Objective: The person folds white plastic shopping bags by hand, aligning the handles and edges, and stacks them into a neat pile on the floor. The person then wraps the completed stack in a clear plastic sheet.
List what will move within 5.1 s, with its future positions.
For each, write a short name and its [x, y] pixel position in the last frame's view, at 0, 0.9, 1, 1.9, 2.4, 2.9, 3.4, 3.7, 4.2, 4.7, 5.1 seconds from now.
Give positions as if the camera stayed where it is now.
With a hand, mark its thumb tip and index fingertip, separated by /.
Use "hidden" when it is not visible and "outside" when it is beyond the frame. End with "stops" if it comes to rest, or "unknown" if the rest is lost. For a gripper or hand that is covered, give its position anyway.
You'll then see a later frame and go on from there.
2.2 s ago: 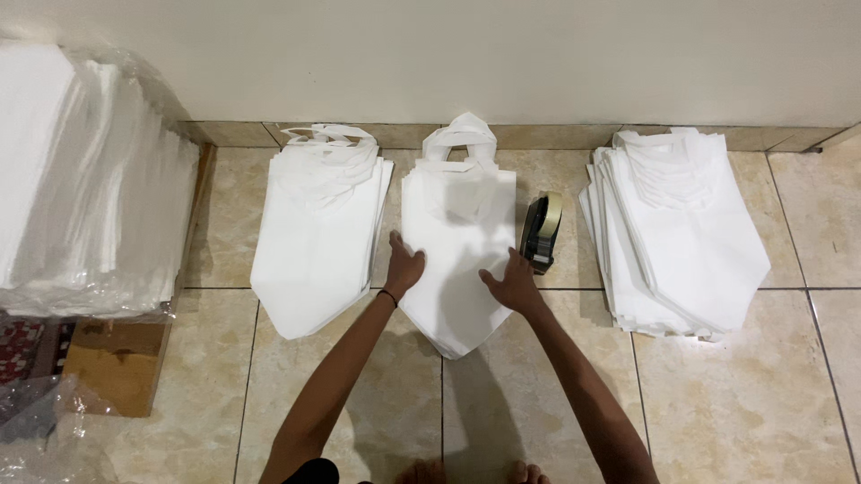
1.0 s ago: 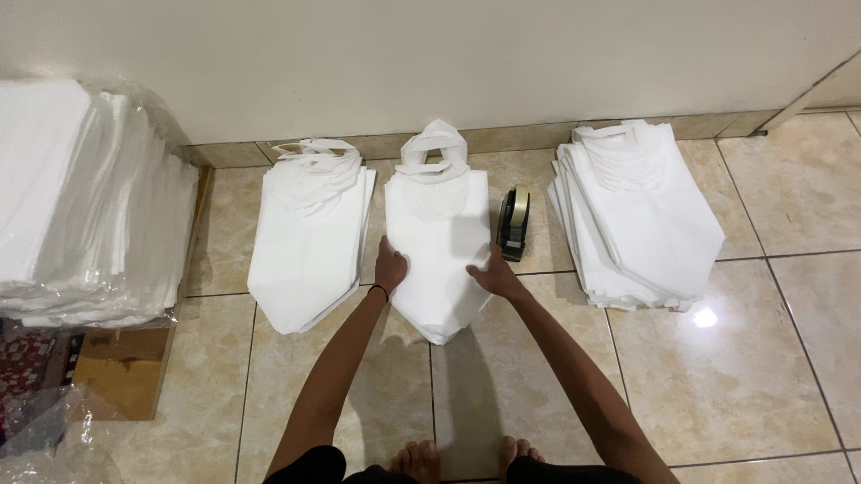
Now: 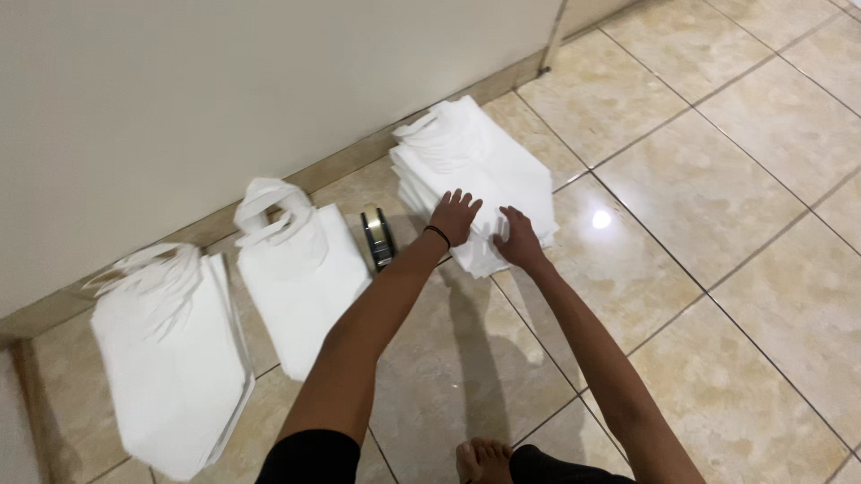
white shopping bag: [484, 175] [485, 171] [487, 171] [435, 203] [411, 211] [335, 292] [338, 338] [347, 344] [344, 347] [343, 335] [335, 301]
left hand: [468, 229]/[480, 202] [485, 201]/[477, 202] [467, 190]/[453, 184] [407, 165]/[412, 140] [367, 196]/[384, 181] [275, 255]/[274, 255] [267, 314]/[259, 308] [275, 317]/[260, 312] [267, 316]/[254, 311] [265, 295]/[266, 294] [256, 262]/[256, 262]
right hand: [495, 235]/[501, 206] [505, 225]/[500, 217] [505, 215]/[501, 207] [497, 199]/[496, 191] [458, 167]/[445, 173] [331, 259]/[341, 248] [323, 267]/[341, 256] [322, 247]/[344, 237] [294, 236]/[327, 222] [282, 208]/[286, 214] [289, 207]/[289, 213]

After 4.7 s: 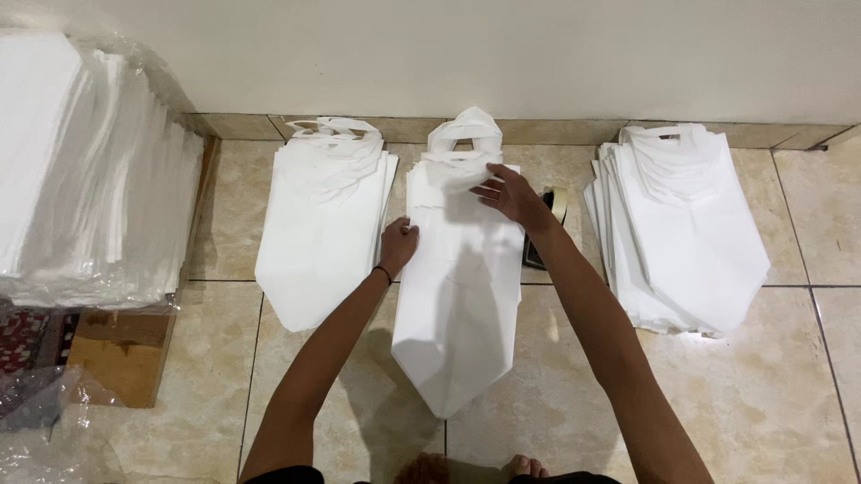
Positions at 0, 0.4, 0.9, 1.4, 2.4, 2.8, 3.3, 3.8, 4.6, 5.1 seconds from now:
white shopping bag: [456, 302] [460, 265] [464, 254] [465, 247] [465, 248] [466, 249] [472, 230] stops
white shopping bag: [697, 229] [697, 229] [697, 229] [697, 229] [697, 229] [697, 229] [697, 229] [697, 229] [669, 214] [666, 213]
left hand: [414, 227]/[412, 225] [417, 190]/[415, 188] [419, 190]/[408, 181] [419, 279]/[415, 229] [412, 301]/[431, 247] [413, 305]/[431, 249] [456, 265]/[453, 234] [608, 238]/[614, 226] [671, 287]/[685, 251] [649, 276]/[657, 272]
right hand: [488, 162]/[482, 167] [495, 164]/[486, 168] [493, 194]/[502, 194] [495, 283]/[506, 248] [510, 319]/[502, 254] [514, 321]/[506, 256] [543, 302]/[551, 260] [634, 264]/[652, 247] [722, 288]/[753, 293] [724, 292]/[734, 301]

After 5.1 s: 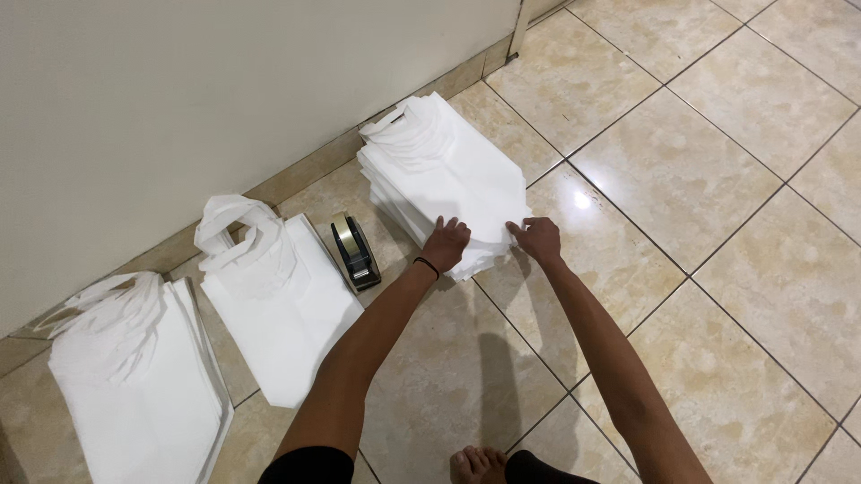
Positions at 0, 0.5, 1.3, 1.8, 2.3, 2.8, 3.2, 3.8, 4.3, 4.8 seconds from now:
white shopping bag: [455, 177] [460, 183] [462, 192] [365, 250] [301, 359] [306, 409] [311, 404] [299, 367] [315, 319] [285, 327]
left hand: [458, 245]/[463, 237] [474, 226]/[470, 226] [408, 196]/[399, 168] [309, 271]/[308, 241] [226, 350]/[207, 343] [234, 376]/[220, 372] [231, 378]/[221, 372] [211, 341]/[211, 336] [231, 309]/[235, 307] [224, 350]/[202, 345]
right hand: [508, 224]/[524, 223] [519, 219]/[519, 230] [546, 181]/[499, 179] [380, 212]/[379, 203] [280, 324]/[288, 310] [293, 286]/[304, 277] [272, 266]/[297, 262] [263, 236]/[247, 249] [279, 240]/[276, 245] [303, 310]/[296, 290]

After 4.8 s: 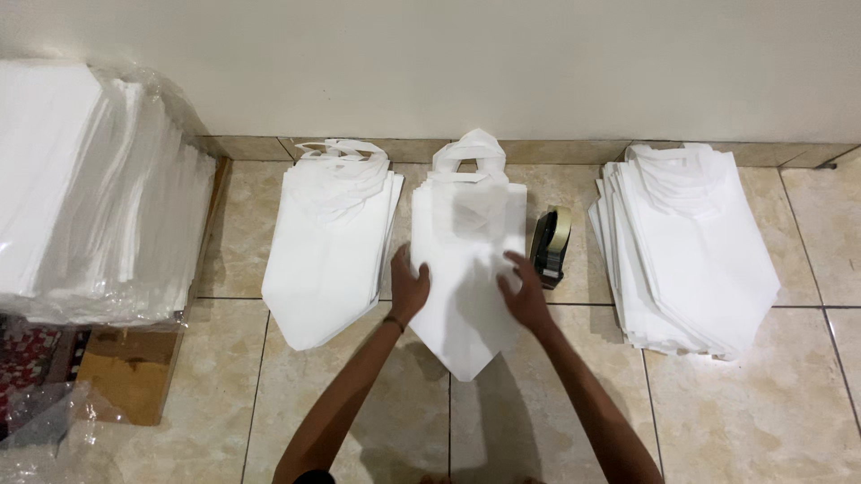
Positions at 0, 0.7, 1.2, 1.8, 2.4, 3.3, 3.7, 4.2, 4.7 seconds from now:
left hand: [423, 262]/[404, 244] [409, 333]/[427, 278] [411, 325]/[424, 274] [409, 323]/[430, 271] [411, 319]/[428, 272] [440, 350]/[450, 338] [443, 325]/[440, 325] [446, 318]/[439, 323] [443, 330]/[447, 327]
right hand: [499, 275]/[504, 253] [509, 355]/[507, 301] [510, 352]/[505, 300] [512, 343]/[505, 295] [514, 346]/[506, 294] [482, 354]/[470, 344] [484, 344]/[494, 323] [480, 350]/[481, 347] [482, 322]/[482, 321]

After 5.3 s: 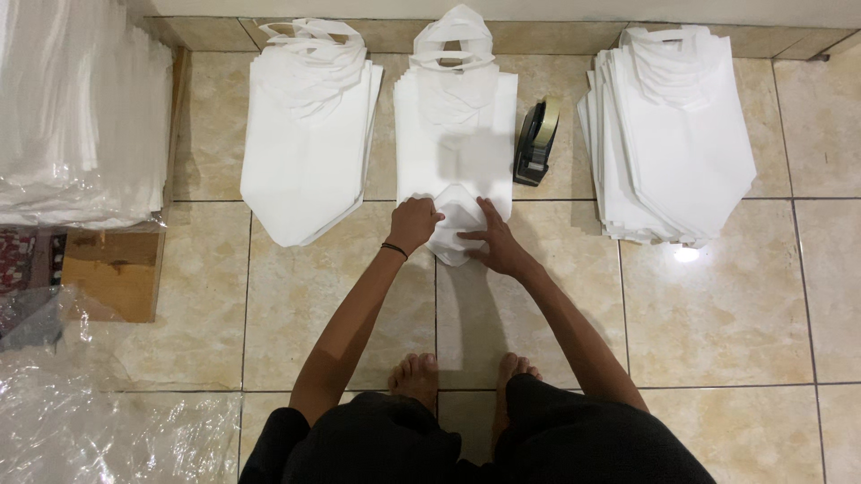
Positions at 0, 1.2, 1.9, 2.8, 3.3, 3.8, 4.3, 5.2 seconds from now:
left hand: [441, 215]/[431, 218] [435, 219]/[431, 219] [441, 217]/[434, 217] [451, 225]/[431, 221] [446, 215]/[429, 219] [447, 216]/[430, 220] [446, 217]/[440, 209] [449, 214]/[440, 202]
right hand: [466, 251]/[456, 236] [462, 238]/[457, 236] [455, 230]/[471, 217] [466, 217]/[463, 214] [462, 244]/[465, 232] [457, 251]/[459, 239] [460, 226]/[462, 225] [466, 238]/[463, 235]

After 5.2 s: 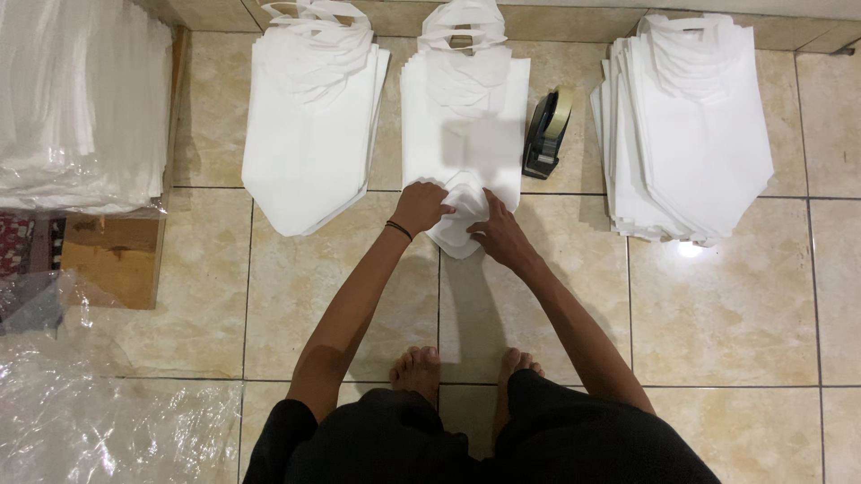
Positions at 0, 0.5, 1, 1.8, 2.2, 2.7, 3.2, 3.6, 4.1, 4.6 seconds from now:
right hand: [471, 236]/[468, 232] [475, 215]/[473, 215] [474, 229]/[485, 205] [481, 213]/[476, 215] [480, 210]/[478, 214] [472, 250]/[466, 238] [473, 216]/[470, 214] [472, 215]/[474, 213] [476, 251]/[470, 236] [476, 241]/[471, 236]

